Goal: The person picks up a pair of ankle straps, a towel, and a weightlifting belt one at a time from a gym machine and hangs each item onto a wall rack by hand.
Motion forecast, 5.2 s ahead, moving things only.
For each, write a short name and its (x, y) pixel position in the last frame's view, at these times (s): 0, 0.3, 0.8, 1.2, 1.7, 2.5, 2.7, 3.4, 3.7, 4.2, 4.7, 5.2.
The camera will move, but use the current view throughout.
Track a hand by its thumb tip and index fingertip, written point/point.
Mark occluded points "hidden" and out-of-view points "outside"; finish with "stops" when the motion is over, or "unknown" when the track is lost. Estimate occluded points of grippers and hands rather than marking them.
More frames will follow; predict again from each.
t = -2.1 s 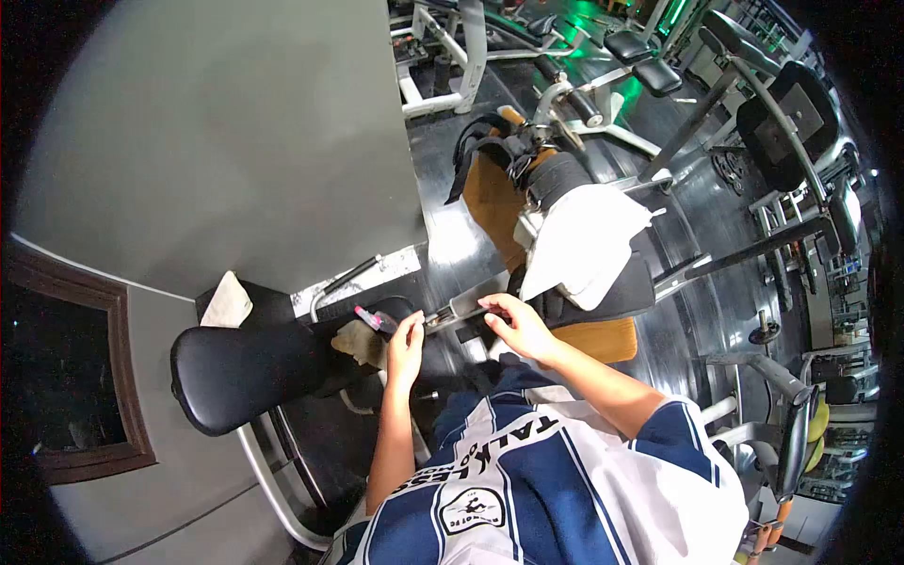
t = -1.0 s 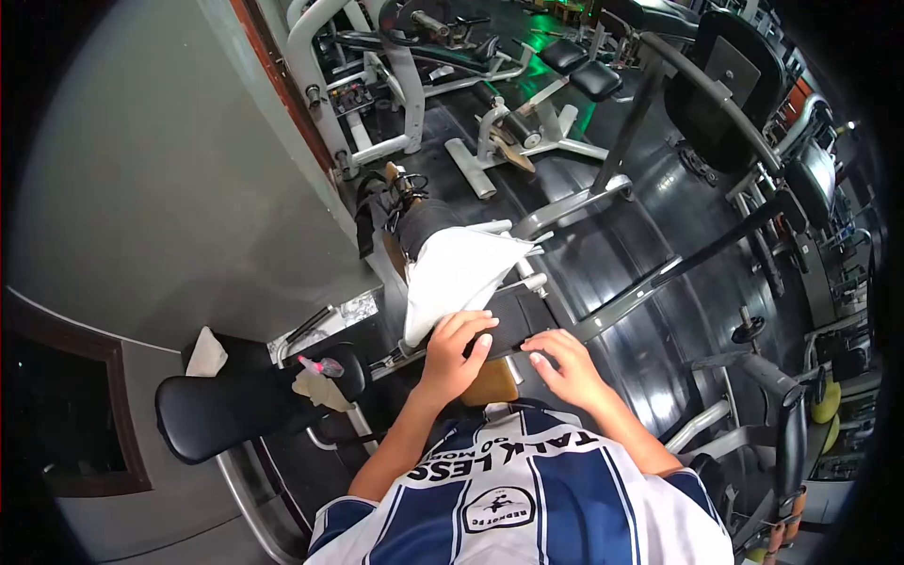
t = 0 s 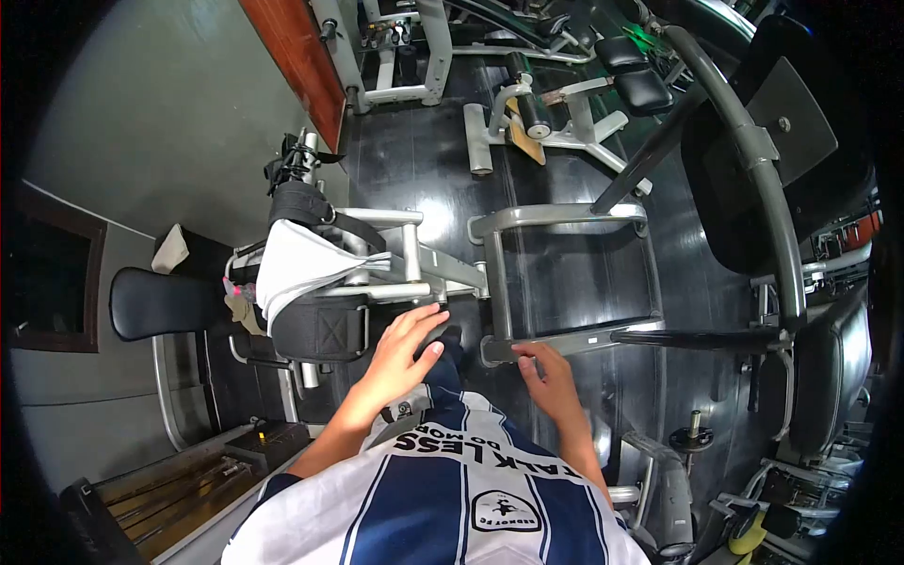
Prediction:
black wrist strap with metal hooks: (285, 162) (285, 162) (285, 162) (285, 162) (285, 162) (285, 162) (285, 162) (285, 162) (278, 168) (254, 149) (274, 107) (281, 80)
left hand: (439, 344)/(444, 312) (495, 307)/(504, 283) (466, 205)/(467, 189) (429, 194)/(430, 179) (409, 203)/(384, 189) (305, 160)/(307, 168) (304, 147)/(302, 158) (280, 166)/(284, 177) (271, 169)/(284, 177) (236, 149)/(251, 148) (218, 112)/(218, 120) (230, 65)/(235, 76)
right hand: (525, 356)/(520, 345) (554, 305)/(549, 299) (531, 181)/(526, 178) (456, 167)/(451, 166) (364, 155)/(359, 158) (301, 122)/(293, 122) (303, 136)/(292, 135) (304, 140)/(290, 141) (304, 142)/(288, 144) (304, 141)/(287, 142) (311, 149)/(295, 152) (286, 106)/(279, 109)

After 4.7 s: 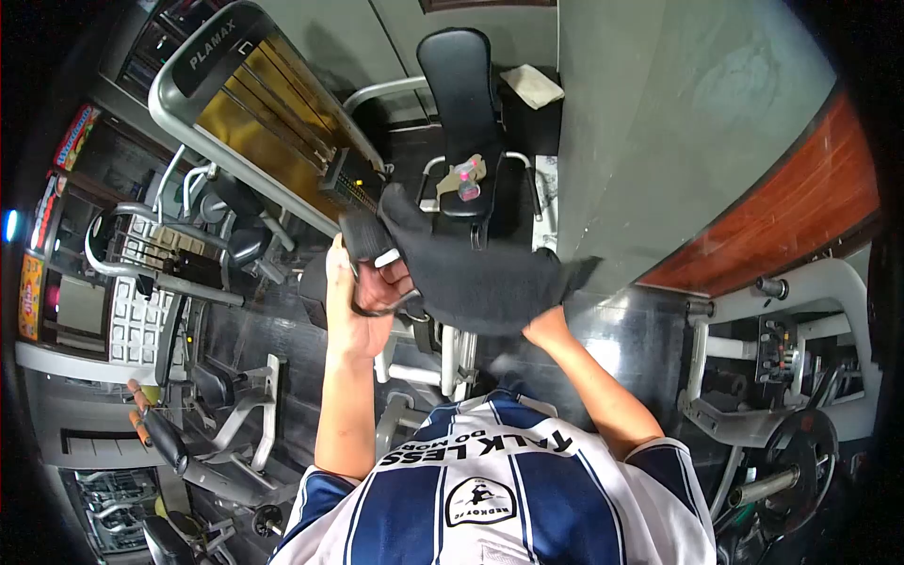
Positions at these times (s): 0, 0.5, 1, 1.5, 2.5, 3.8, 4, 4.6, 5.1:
black wrist strap with metal hooks: (473, 280) (443, 310) (590, 352) (784, 217) hidden (814, 135) stops
black wrist strap with metal hooks: hidden hidden hidden hidden hidden (480, 270) (476, 273) (485, 269) (556, 229)
left hand: (332, 250)/(362, 235) (336, 269)/(363, 265) (561, 376)/(575, 354) (803, 258)/(824, 248) unknown
right hand: (510, 299)/(511, 277) (571, 266)/(567, 256) (645, 348)/(650, 348) (834, 203)/(823, 208) unknown

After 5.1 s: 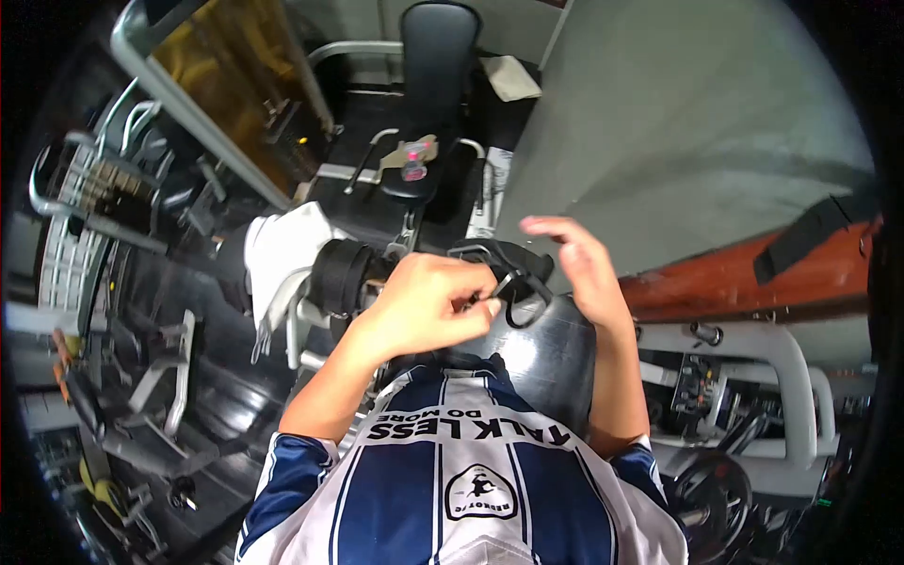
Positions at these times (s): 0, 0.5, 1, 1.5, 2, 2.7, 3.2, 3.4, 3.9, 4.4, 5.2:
black wrist strap with metal hooks: (508, 268) (608, 300) (753, 320) hidden hidden hidden hidden hidden (860, 216) (789, 215) (789, 215)
left hand: (490, 302)/(472, 298) (576, 355)/(584, 331) (746, 290)/(746, 286) (852, 304)/(843, 269) (841, 198)/(832, 177) (812, 211)/(814, 197) (803, 216)/(820, 177) (788, 220)/(783, 193) (781, 228)/(766, 210) (604, 277)/(605, 263) (386, 299)/(380, 297)
right hand: (554, 242)/(535, 228) (634, 281)/(624, 276) (734, 304)/(736, 293) unknown

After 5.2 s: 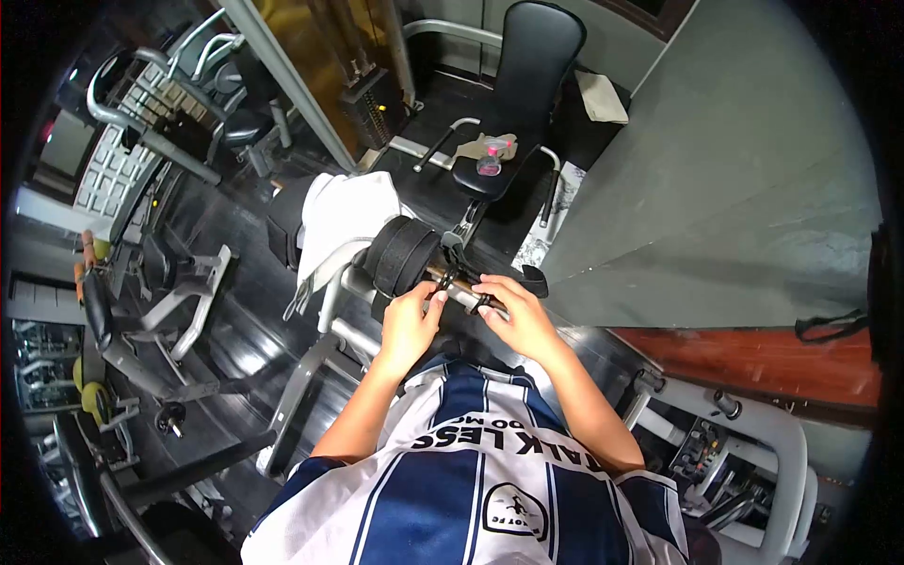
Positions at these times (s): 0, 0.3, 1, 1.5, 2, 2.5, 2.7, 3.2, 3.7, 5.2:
black wrist strap with metal hooks: (473, 271) (477, 285) (479, 263) (541, 267) (796, 311) hidden hidden hidden hidden hidden
left hand: (442, 292)/(436, 288) (444, 290)/(453, 297) (436, 300)/(439, 292) (460, 286)/(459, 257) (808, 272)/(805, 259) unknown
right hand: (485, 308)/(478, 281) (492, 303)/(488, 276) (525, 272)/(528, 249) (601, 293)/(613, 262) (798, 368)/(801, 341) unknown

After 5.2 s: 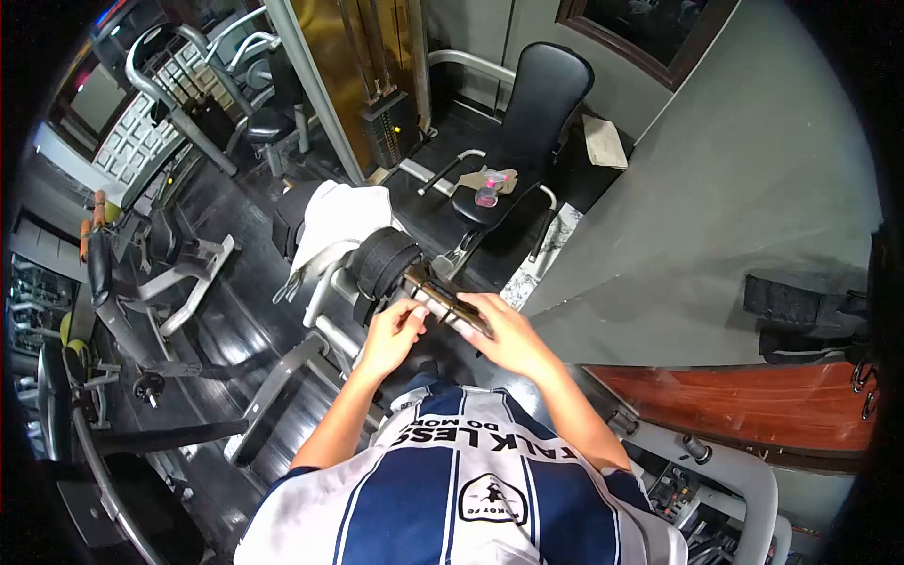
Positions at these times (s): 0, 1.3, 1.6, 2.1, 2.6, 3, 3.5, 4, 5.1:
black wrist strap with metal hooks: (445, 294) (591, 381) (686, 394) (826, 415) hidden hidden (873, 318) (819, 324) (819, 324)
left hand: (423, 309)/(428, 312) (644, 336)/(618, 345) (724, 397)/(706, 377) (823, 430)/(829, 386) (867, 314)/(857, 258) (826, 329)/(801, 298) (806, 356)/(789, 335) (728, 336)/(722, 326) (369, 275)/(356, 265)
right hand: (467, 332)/(466, 295) (602, 437)/(610, 421) (716, 421)/(735, 405) unknown

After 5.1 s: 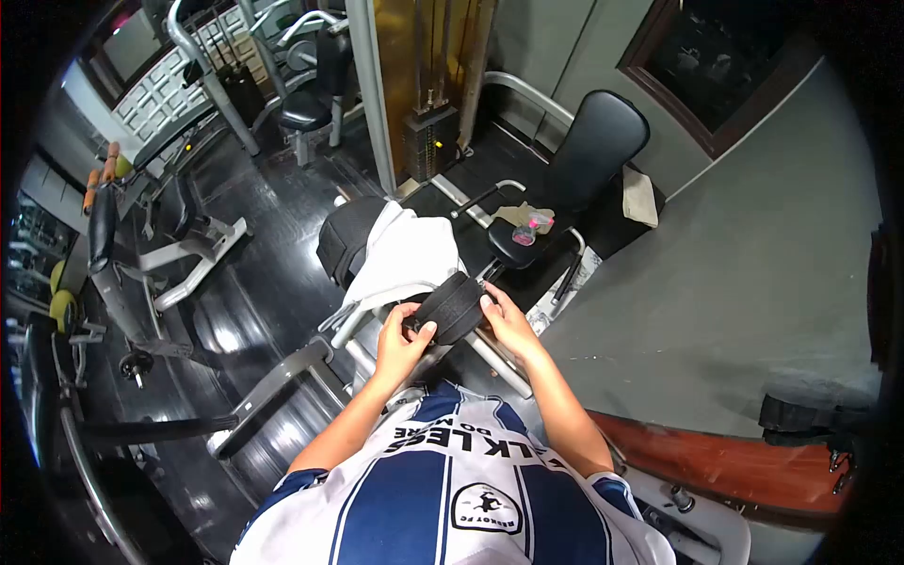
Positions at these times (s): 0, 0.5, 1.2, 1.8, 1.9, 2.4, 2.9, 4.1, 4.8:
black padded ankle strap: (449, 307) (465, 314) (468, 322) (552, 377) (571, 391) (708, 430) (840, 426) (807, 419) (807, 419)
black padded ankle strap: hidden hidden (451, 310) (451, 310) (451, 310) (451, 310) (451, 310) (451, 310) (472, 336)
left hand: (434, 321)/(418, 306) (441, 330)/(430, 324) (433, 320)/(436, 327) (429, 333)/(422, 307) (422, 327)/(414, 302) (648, 413)/(680, 365) (812, 453)/(812, 442) (605, 377)/(601, 376) (470, 346)/(465, 336)
right hand: (482, 296)/(486, 282) (500, 280)/(497, 286) (513, 280)/(510, 281) (578, 349)/(575, 342) (600, 362)/(598, 357) (751, 436)/(752, 429) unknown

